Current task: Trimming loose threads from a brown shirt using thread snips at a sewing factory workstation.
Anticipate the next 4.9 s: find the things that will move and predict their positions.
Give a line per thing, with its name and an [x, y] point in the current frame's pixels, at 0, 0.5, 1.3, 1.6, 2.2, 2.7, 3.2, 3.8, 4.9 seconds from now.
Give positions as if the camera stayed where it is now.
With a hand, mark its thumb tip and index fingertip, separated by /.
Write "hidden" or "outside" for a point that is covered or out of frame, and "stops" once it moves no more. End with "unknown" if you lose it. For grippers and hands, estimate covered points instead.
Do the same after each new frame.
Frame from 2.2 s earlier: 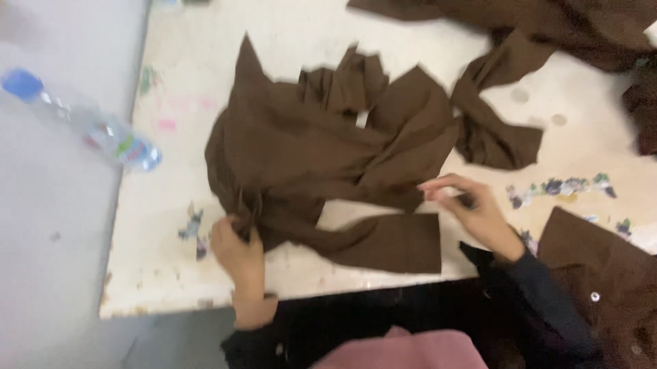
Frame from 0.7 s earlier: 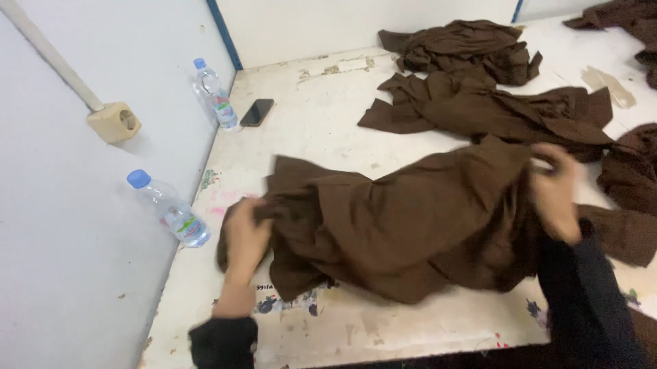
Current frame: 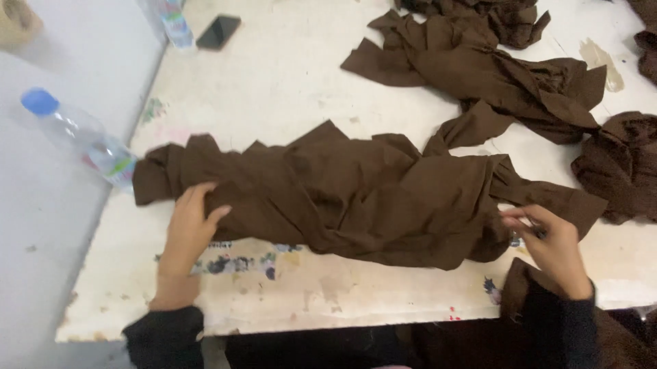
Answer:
brown shirt: [354, 200] [355, 187] [368, 180] [374, 176] [377, 173] [371, 172] [369, 180] [372, 177] [382, 177]
black and teal thread snips: [534, 228] [405, 180] [429, 152] [467, 138] [421, 189] [453, 166] [464, 161] [422, 158] [463, 165]
left hand: [229, 206]/[217, 185] [373, 254]/[378, 193] [361, 153]/[356, 164] [361, 146]/[343, 167] [368, 155]/[351, 175] [346, 151]/[351, 138] [329, 164]/[337, 156] [338, 154]/[347, 149] [388, 192]/[375, 179]
right hand: [508, 225]/[503, 215] [391, 184]/[393, 174] [393, 157]/[394, 161] [433, 129]/[428, 126] [397, 160]/[396, 158] [407, 160]/[415, 136] [445, 177]/[439, 162] [412, 158]/[415, 145] [432, 159]/[433, 159]

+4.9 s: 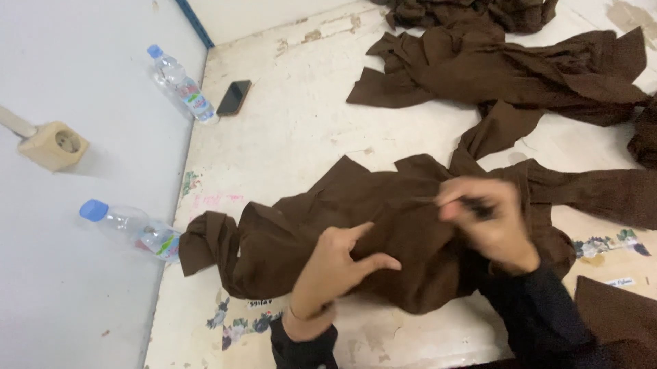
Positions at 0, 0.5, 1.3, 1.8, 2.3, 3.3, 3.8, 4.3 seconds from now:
brown shirt: [390, 236] [391, 234] [379, 235] [374, 234] [371, 235] [382, 228] [378, 223] [373, 225]
black and teal thread snips: [476, 208] [492, 180] [424, 219] [404, 234] [412, 249] [411, 227] [412, 234] [420, 225]
left hand: [398, 254]/[384, 237] [349, 215]/[370, 222] [345, 221]/[356, 241] [347, 222]/[346, 249] [352, 212]/[365, 232] [397, 258]/[393, 253] [400, 262]/[382, 266] [378, 245]/[361, 250]
right hand: [441, 206]/[441, 206] [448, 172]/[450, 156] [409, 242]/[407, 206] [399, 237]/[403, 226] [386, 244]/[389, 255] [394, 219]/[399, 241] [389, 232]/[406, 246] [409, 229]/[408, 212]

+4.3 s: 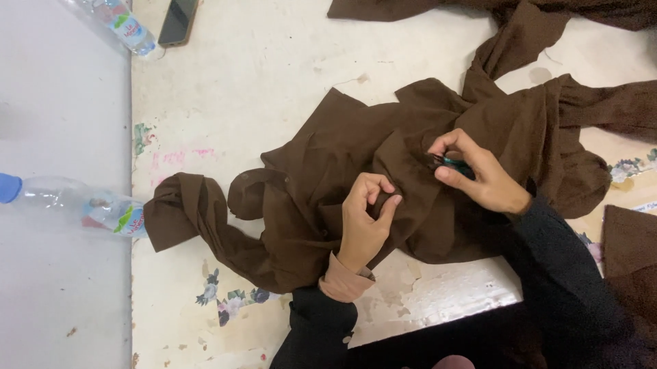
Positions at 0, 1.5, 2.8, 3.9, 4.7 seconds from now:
brown shirt: [390, 169] [395, 157] [388, 163] [414, 158] [442, 165]
black and teal thread snips: [448, 163] [433, 191] [443, 178] [446, 161] [536, 115]
left hand: [398, 193]/[378, 202] [406, 196]/[376, 204] [375, 172]/[382, 188] [396, 152]/[402, 150] [388, 114]/[355, 110]
right hand: [434, 170]/[430, 149] [409, 204]/[405, 182] [414, 186]/[413, 182] [445, 164]/[436, 155] [473, 121]/[468, 126]

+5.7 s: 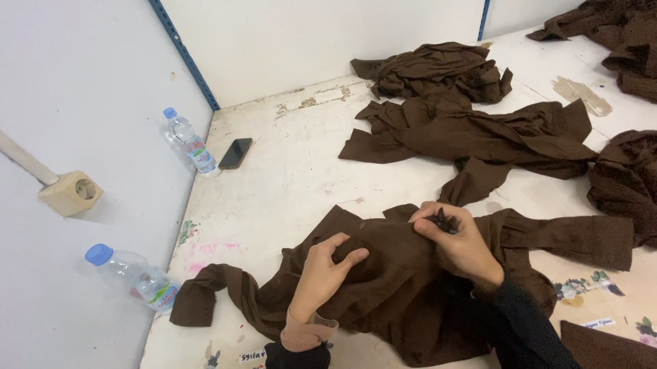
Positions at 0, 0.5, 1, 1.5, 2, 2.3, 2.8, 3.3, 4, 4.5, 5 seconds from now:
black and teal thread snips: [445, 221] [435, 246] [433, 250] [438, 249] [411, 244] [391, 244] [417, 268] [408, 276] [417, 246] [430, 249] [444, 239]
left hand: [366, 248]/[349, 234] [378, 251]/[381, 243] [389, 252]/[380, 246] [377, 247]/[362, 262] [354, 244]/[338, 260] [364, 246]/[347, 265] [382, 251]/[378, 257] [388, 254]/[390, 259] [368, 249]/[370, 261] [372, 251]/[378, 256] [379, 251]/[378, 263]
right hand: [413, 222]/[409, 227] [398, 242]/[394, 221] [398, 245]/[394, 243] [413, 247]/[414, 261] [393, 248]/[398, 233] [394, 246]/[397, 238] [383, 262]/[388, 238] [405, 247]/[393, 241] [403, 252]/[403, 233] [406, 245]/[409, 237] [417, 230]/[418, 245]

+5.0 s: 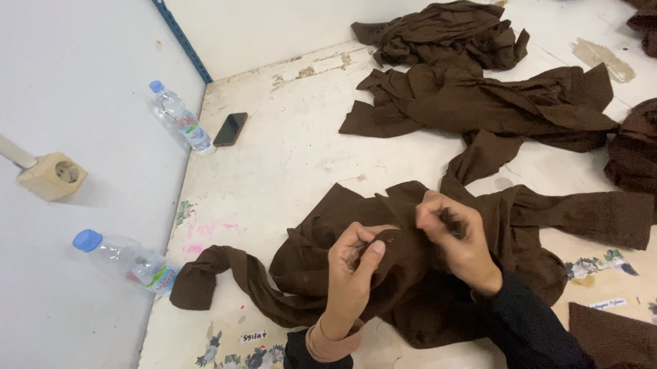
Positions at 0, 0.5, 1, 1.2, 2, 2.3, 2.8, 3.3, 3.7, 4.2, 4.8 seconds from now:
brown shirt: [400, 261] [400, 255] [408, 258] [403, 260] [400, 258] [399, 257] [394, 256] [391, 253] [386, 255] [390, 262] [393, 265]
black and teal thread snips: [454, 224] [491, 229] [424, 247] [457, 243] [435, 248] [471, 238] [467, 248] [454, 239] [430, 227] [404, 232] [444, 229]
left hand: [381, 239]/[380, 251] [365, 231]/[362, 250] [375, 237]/[370, 252] [372, 235]/[370, 250] [377, 242]/[366, 258] [369, 239]/[361, 254] [362, 237]/[355, 252] [360, 236]/[357, 249] [348, 233]/[347, 247] [351, 235]/[346, 249] [356, 237]/[352, 251]
right hand: [423, 215]/[424, 232] [468, 240]/[452, 241] [402, 222]/[402, 221] [420, 230]/[416, 234] [400, 228]/[400, 224] [437, 232]/[439, 246] [432, 239]/[430, 255] [429, 239]/[429, 253] [414, 259]/[408, 208] [394, 235]/[394, 228] [409, 241]/[420, 184]

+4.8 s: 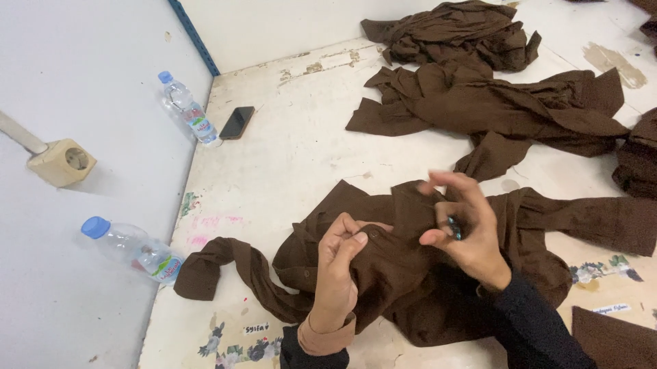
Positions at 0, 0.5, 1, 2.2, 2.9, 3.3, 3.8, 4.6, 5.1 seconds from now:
brown shirt: [400, 261] [389, 262] [383, 261] [402, 254] [391, 245] [388, 241] [381, 247] [379, 250] [384, 245]
black and teal thread snips: [453, 228] [418, 249] [399, 268] [431, 242] [396, 255] [419, 252] [401, 232] [402, 233] [410, 263]
left hand: [365, 233]/[360, 246] [350, 214]/[353, 240] [341, 222]/[345, 204] [383, 265]/[376, 193] [364, 212]/[370, 243] [359, 205]/[369, 235] [355, 204]/[378, 226] [352, 202]/[365, 235] [350, 201]/[375, 218]
right hand: [418, 238]/[431, 182] [409, 226]/[404, 221] [401, 255]/[390, 251] [396, 233]/[393, 219] [376, 226]/[380, 228] [386, 243]/[392, 249] [390, 234]/[390, 217] [378, 236]/[378, 232] [380, 287]/[380, 247]

